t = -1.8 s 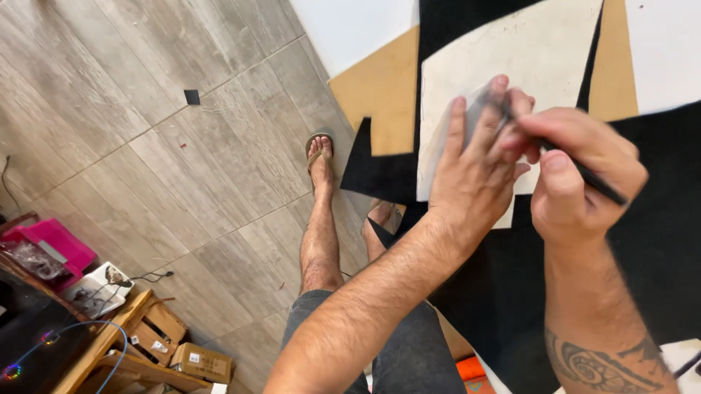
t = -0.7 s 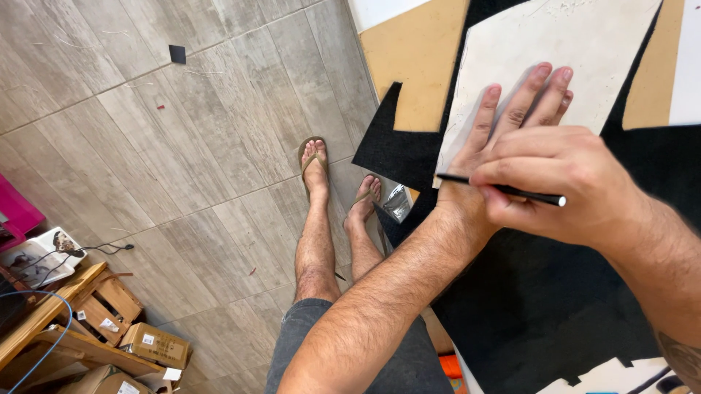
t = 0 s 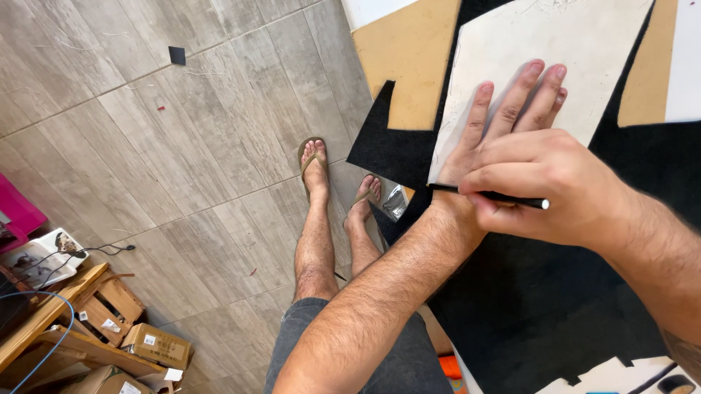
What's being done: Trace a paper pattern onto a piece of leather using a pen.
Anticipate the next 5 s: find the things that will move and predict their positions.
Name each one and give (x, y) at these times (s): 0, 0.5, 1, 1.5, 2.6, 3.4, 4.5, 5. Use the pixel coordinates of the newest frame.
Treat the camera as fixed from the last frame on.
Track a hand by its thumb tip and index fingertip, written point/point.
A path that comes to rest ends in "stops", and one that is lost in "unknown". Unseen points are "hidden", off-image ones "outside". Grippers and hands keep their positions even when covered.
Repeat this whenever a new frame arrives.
black pen with white end: (489, 195) (504, 162) (501, 159) (528, 116) (534, 65) (538, 79) (508, 140) (500, 158)
left hand: (544, 146)/(557, 85) (555, 146)/(556, 87) (547, 149)/(564, 88) (547, 162)/(561, 102) (548, 192)/(567, 115) (552, 188)/(563, 121) (533, 162)/(554, 106) (555, 152)/(575, 92)
right hand: (479, 199)/(470, 184) (489, 168)/(480, 150) (493, 157)/(485, 139) (507, 121)/(506, 111) (512, 57)/(519, 52) (515, 68)/(517, 60) (492, 156)/(484, 143) (486, 169)/(479, 155)

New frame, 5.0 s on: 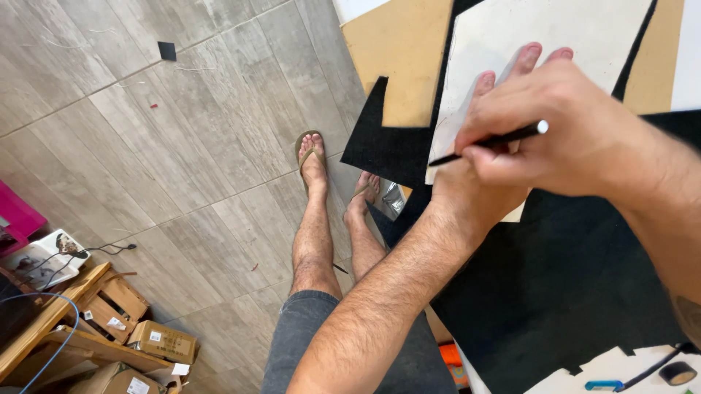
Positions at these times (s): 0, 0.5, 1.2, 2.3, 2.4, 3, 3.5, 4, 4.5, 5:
black pen with white end: (489, 143) (664, 107) (569, 199) (531, 213) (557, 208) (572, 210) (572, 214) (567, 230) (568, 221) (560, 224)
left hand: (547, 136)/(565, 73) (537, 140)/(563, 75) (456, 158)/(541, 99) (456, 168)/(546, 110) (457, 167)/(543, 109) (455, 171)/(542, 116) (507, 149)/(533, 135) (494, 169)/(540, 142) (500, 148)/(538, 123) (496, 162)/(537, 118)
right hand: (475, 155)/(467, 141) outside (537, 187)/(536, 184) (503, 200)/(509, 190) (511, 200)/(519, 193) (531, 195)/(537, 191) (537, 199)/(537, 196) (538, 207)/(540, 203) (540, 201)/(542, 198) (538, 201)/(538, 201)

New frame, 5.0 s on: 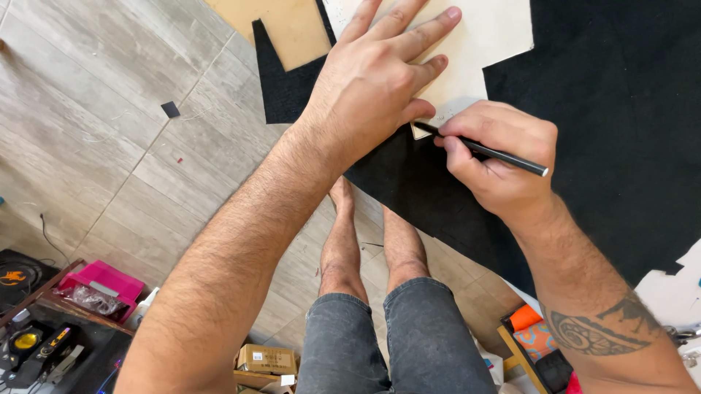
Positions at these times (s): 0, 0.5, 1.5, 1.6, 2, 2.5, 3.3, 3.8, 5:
black pen with white end: (481, 148) (488, 172) (458, 203) (459, 203) (456, 197) (455, 190) (505, 194) (484, 194) (531, 154)
left hand: (427, 113)/(442, 58) (429, 117)/(453, 61) (426, 124)/(456, 71) (426, 127)/(457, 72) (425, 132)/(456, 75) (426, 93)/(448, 86) (426, 121)/(443, 85) (431, 133)/(447, 80) (441, 133)/(456, 117)
right hand: (451, 134)/(451, 134) (453, 155)/(456, 151) (443, 179)/(452, 177) (442, 176)/(452, 174) (439, 168)/(450, 167) (440, 165)/(452, 164) (474, 174)/(483, 166) (455, 168)/(460, 164) (480, 138)/(481, 147)

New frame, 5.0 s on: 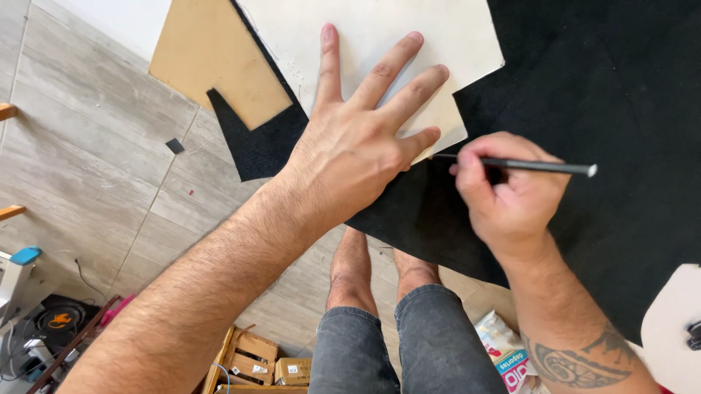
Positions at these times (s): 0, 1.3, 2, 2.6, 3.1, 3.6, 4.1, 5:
black pen with white end: (515, 164) (526, 141) (509, 207) (487, 197) (479, 217) (543, 149) (467, 194) (550, 213)
left hand: (414, 152)/(428, 133) (408, 161)/(415, 137) (410, 156)/(420, 134) (411, 157)/(445, 124) (412, 155)/(439, 130) (412, 157)/(438, 137) (411, 161)/(436, 143) (410, 167)/(429, 154)
right hand: (457, 153)/(460, 162) (478, 134)/(483, 139) (495, 172)/(506, 168) (467, 163)/(483, 158) (455, 187)/(467, 182) (489, 134)/(491, 138) (435, 175)/(442, 170) (499, 184)/(499, 182)

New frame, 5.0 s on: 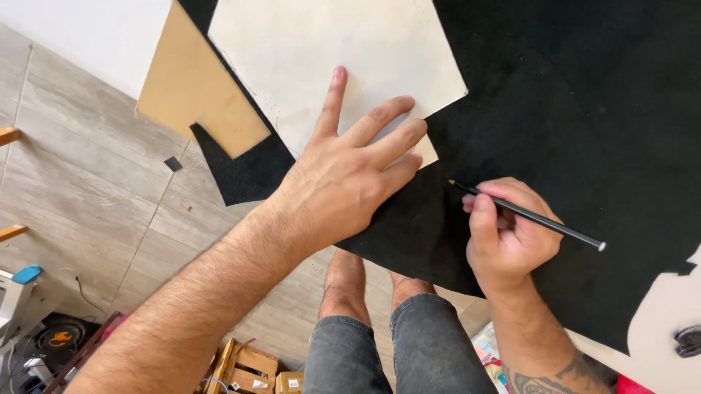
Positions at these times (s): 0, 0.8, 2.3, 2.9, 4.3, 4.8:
black pen with white end: (527, 213) (508, 195) (460, 189) (450, 193) (494, 143) (524, 115)
left hand: (391, 174)/(409, 161) (403, 169)/(415, 156) (401, 173)/(410, 153) (400, 172)/(410, 156) (386, 177)/(430, 103) (391, 158)/(433, 103)
right hand: (477, 188)/(477, 185) (465, 169)/(469, 164) (431, 156)/(444, 153) (426, 160)/(436, 153) (454, 122)/(458, 117) (466, 112)/(473, 111)

